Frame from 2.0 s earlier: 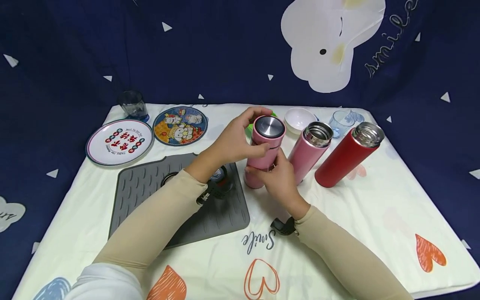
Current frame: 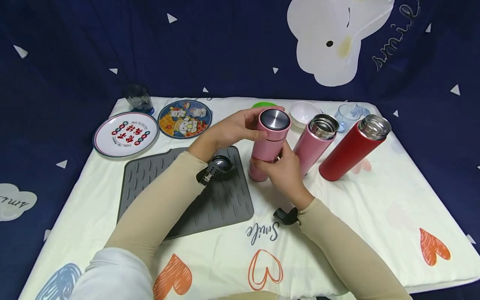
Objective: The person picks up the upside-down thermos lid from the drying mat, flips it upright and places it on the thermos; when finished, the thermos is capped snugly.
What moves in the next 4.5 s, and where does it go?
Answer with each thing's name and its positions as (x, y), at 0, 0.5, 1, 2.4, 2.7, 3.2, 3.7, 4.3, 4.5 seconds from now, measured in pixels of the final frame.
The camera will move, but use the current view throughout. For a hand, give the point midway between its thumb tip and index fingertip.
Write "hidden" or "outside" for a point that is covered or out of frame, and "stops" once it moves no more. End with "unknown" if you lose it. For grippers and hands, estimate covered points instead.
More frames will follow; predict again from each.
pink thermos lid with steel top: (177, 172) (177, 172) (177, 172) (177, 172) (180, 172) (234, 199) (246, 182) (238, 171) (236, 169)
left hand: (271, 124) (270, 124) (272, 124) (193, 156) (176, 178) (230, 204) (252, 192) (241, 180) (239, 178)
right hand: (256, 151) (255, 150) (256, 148) (278, 188) (275, 193) (232, 201) (244, 186) (302, 162) (295, 153)

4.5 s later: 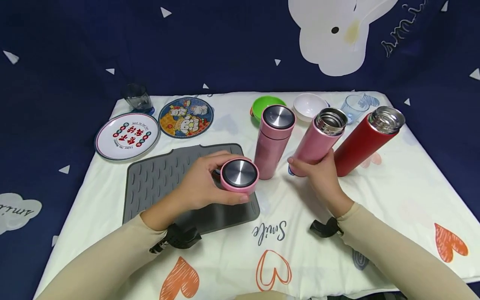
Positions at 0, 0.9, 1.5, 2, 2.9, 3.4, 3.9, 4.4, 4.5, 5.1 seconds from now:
pink thermos lid with steel top: (239, 176) (318, 169) (314, 172) (314, 171) (313, 173) (313, 173) (314, 174) (318, 176) stops
pink thermos: (314, 143) (298, 197) stops
left hand: (243, 182) (313, 172) (310, 173) (308, 171) (312, 173) stops
right hand: (301, 150) (275, 200) (273, 205) (274, 203) (274, 202) (275, 203) (276, 207) (278, 210) stops

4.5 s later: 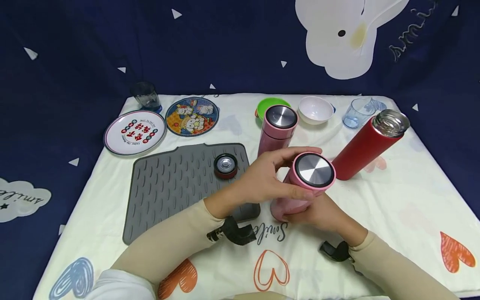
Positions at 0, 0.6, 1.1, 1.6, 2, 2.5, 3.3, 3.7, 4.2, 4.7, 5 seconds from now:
pink thermos lid with steel top: (313, 173) (311, 174) (309, 174) (307, 172) (336, 138) (339, 122) (335, 124) stops
red thermos lid with steel top: (226, 166) (226, 166) (226, 166) (226, 166) (226, 166) (225, 165) (247, 195) (270, 207) (264, 203) (255, 195) (255, 190)
pink thermos: (293, 197) (293, 197) (292, 196) (292, 194) (316, 163) (320, 147) (315, 148) stops
red thermos: (366, 147) (366, 147) (366, 147) (366, 147) (366, 147) (366, 147) (366, 147) (366, 147) (366, 147) (365, 148) (358, 167)
left hand: (313, 173) (313, 175) (315, 178) (309, 176) (216, 143) (220, 163) (243, 197) (269, 210) (267, 210) (258, 201) (258, 197)
right hand: (277, 210) (278, 210) (277, 206) (280, 209) (298, 176) (300, 158) (286, 205) (263, 210) (283, 198) (351, 154) (335, 179)

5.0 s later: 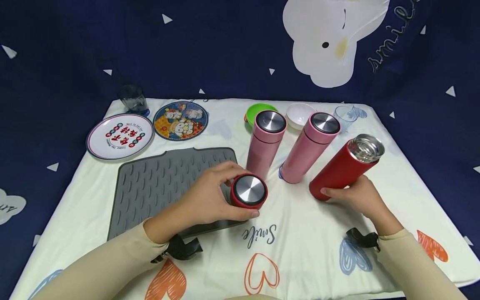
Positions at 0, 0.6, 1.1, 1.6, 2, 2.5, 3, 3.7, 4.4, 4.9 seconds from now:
red thermos lid with steel top: (249, 192) (302, 176) (311, 185) (310, 187) (310, 187) (309, 187) (309, 187) stops
red thermos: (343, 169) (288, 208) stops
left hand: (252, 199) (304, 183) (309, 186) (306, 188) (305, 189) (305, 187) (306, 188) (304, 188) (308, 189) (308, 189)
right hand: (322, 181) (273, 215) (273, 215) (273, 218) (273, 219) (273, 219) (273, 218) (272, 220) (272, 216) (273, 216)

